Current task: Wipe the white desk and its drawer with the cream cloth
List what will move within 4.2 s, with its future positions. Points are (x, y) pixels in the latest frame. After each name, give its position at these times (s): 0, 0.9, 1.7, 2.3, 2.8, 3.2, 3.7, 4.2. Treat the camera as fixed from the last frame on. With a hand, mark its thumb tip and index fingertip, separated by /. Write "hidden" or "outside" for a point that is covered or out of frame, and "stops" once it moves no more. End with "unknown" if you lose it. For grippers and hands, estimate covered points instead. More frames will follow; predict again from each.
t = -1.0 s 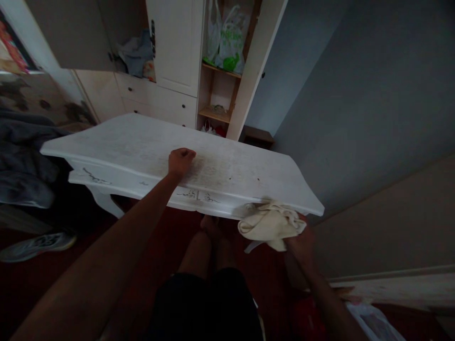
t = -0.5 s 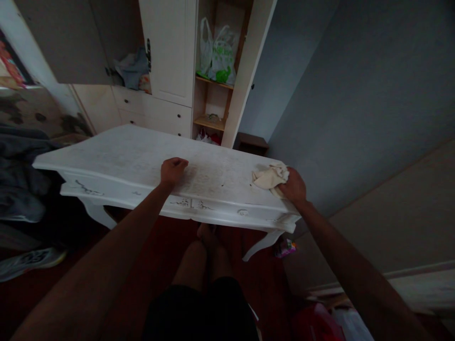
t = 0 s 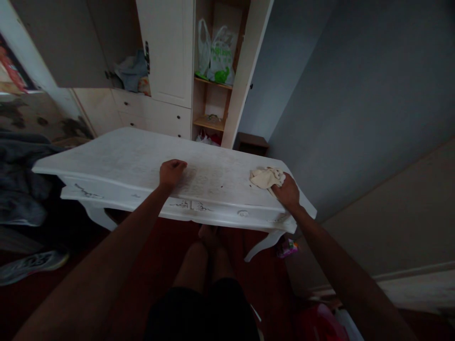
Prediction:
cream cloth: (267, 177) (269, 181) (222, 175) stops
left hand: (185, 164)/(186, 166) (185, 165)/(187, 167) (188, 159)/(190, 168) (186, 166)/(188, 169) (186, 166)/(188, 169) (186, 166)/(188, 169) (212, 204)/(215, 211) (238, 211)/(246, 220)
right hand: (273, 184)/(279, 173) (290, 180)/(282, 178) (243, 167)/(238, 166) (248, 219)/(246, 228) (242, 212)/(237, 215) (245, 214)/(244, 222) (258, 187)/(256, 188) (256, 180)/(254, 183)

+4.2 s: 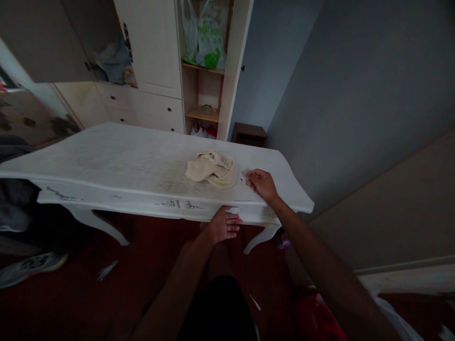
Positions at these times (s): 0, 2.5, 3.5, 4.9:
cream cloth: (212, 169) (200, 196) (238, 218) (182, 231)
white desk drawer: (232, 209) hidden (233, 260) (236, 262)
right hand: (247, 173)/(246, 177) (204, 208)/(207, 189) (237, 213)/(247, 212) (185, 231)/(178, 207)

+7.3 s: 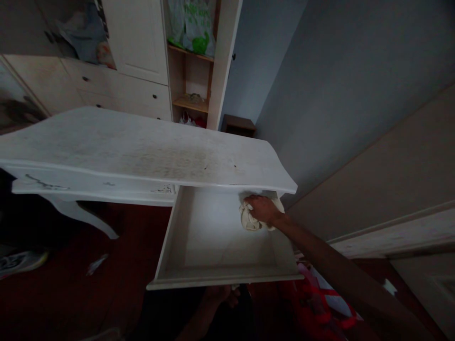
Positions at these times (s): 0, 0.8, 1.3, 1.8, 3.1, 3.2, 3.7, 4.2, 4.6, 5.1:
cream cloth: (252, 215) (252, 217) (213, 215) (202, 238) (247, 255) (248, 253) (254, 219) (255, 224) (255, 241) (198, 259)
right hand: (253, 209)/(245, 204) (253, 203)/(259, 196) (209, 197)/(211, 191) (188, 224)/(184, 213) (262, 256)/(242, 260) (261, 256)/(240, 257) (258, 216)/(254, 203) (251, 210)/(257, 210) (253, 233)/(254, 228) (191, 260)/(184, 259)

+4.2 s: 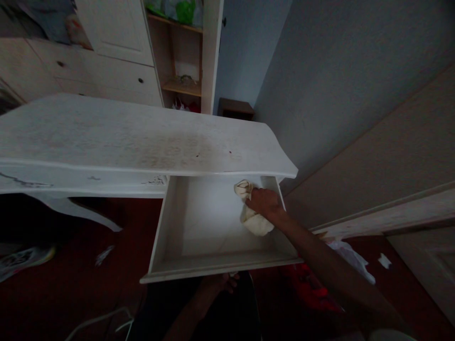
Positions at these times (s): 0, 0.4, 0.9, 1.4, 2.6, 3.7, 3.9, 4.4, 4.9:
cream cloth: (253, 210) (253, 228) (195, 249) (200, 246) (237, 142) (236, 146) stops
white desk drawer: (219, 227) (218, 227) (227, 223) (231, 221) (233, 227) (228, 227) (226, 225) (229, 220) (229, 221)
right hand: (248, 198)/(254, 197) (251, 220)/(252, 215) (187, 250)/(181, 250) (177, 252)/(180, 257) (240, 129)/(222, 124) (270, 140)/(267, 139) (275, 141)/(275, 140) (299, 138)/(290, 147) (288, 139)/(284, 146)

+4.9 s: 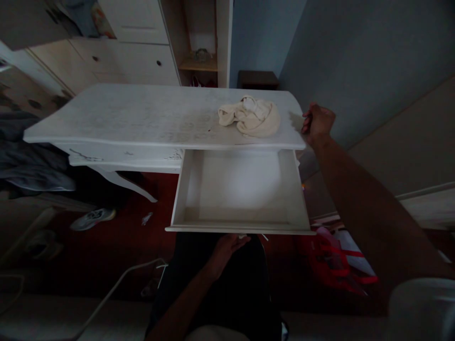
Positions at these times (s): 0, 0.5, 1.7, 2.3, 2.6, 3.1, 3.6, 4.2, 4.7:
white desk drawer: (240, 193) (240, 191) (239, 164) (237, 155) stops
left hand: (234, 234)/(241, 239) (235, 228)/(245, 232) (234, 169)/(244, 179) (233, 157)/(241, 160) (231, 157)/(240, 163) (226, 204)/(227, 200) (228, 199)/(227, 199) (229, 197)/(226, 202) (205, 194)/(207, 199)
right hand: (312, 105)/(306, 114) (309, 105)/(303, 115) (299, 107)/(297, 120) (299, 108)/(297, 120) (299, 107)/(297, 120) (297, 108)/(296, 121) (295, 108)/(295, 122) (290, 110)/(292, 124) (266, 103)/(270, 103)

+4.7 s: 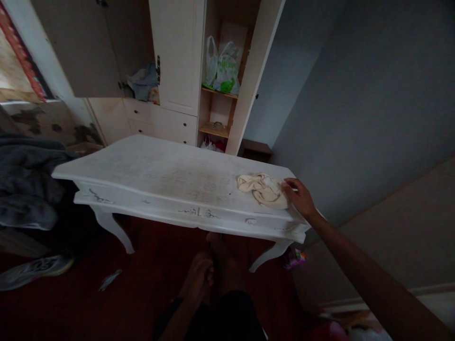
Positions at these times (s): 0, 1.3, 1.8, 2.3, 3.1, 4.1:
cream cloth: (263, 189) (209, 226) (203, 226) (221, 233) (291, 237) (211, 228)
right hand: (284, 184)/(283, 181) (217, 227)/(208, 221) (198, 229)/(194, 225) (229, 236)/(223, 226) (300, 236)/(302, 227) (213, 227)/(211, 217)

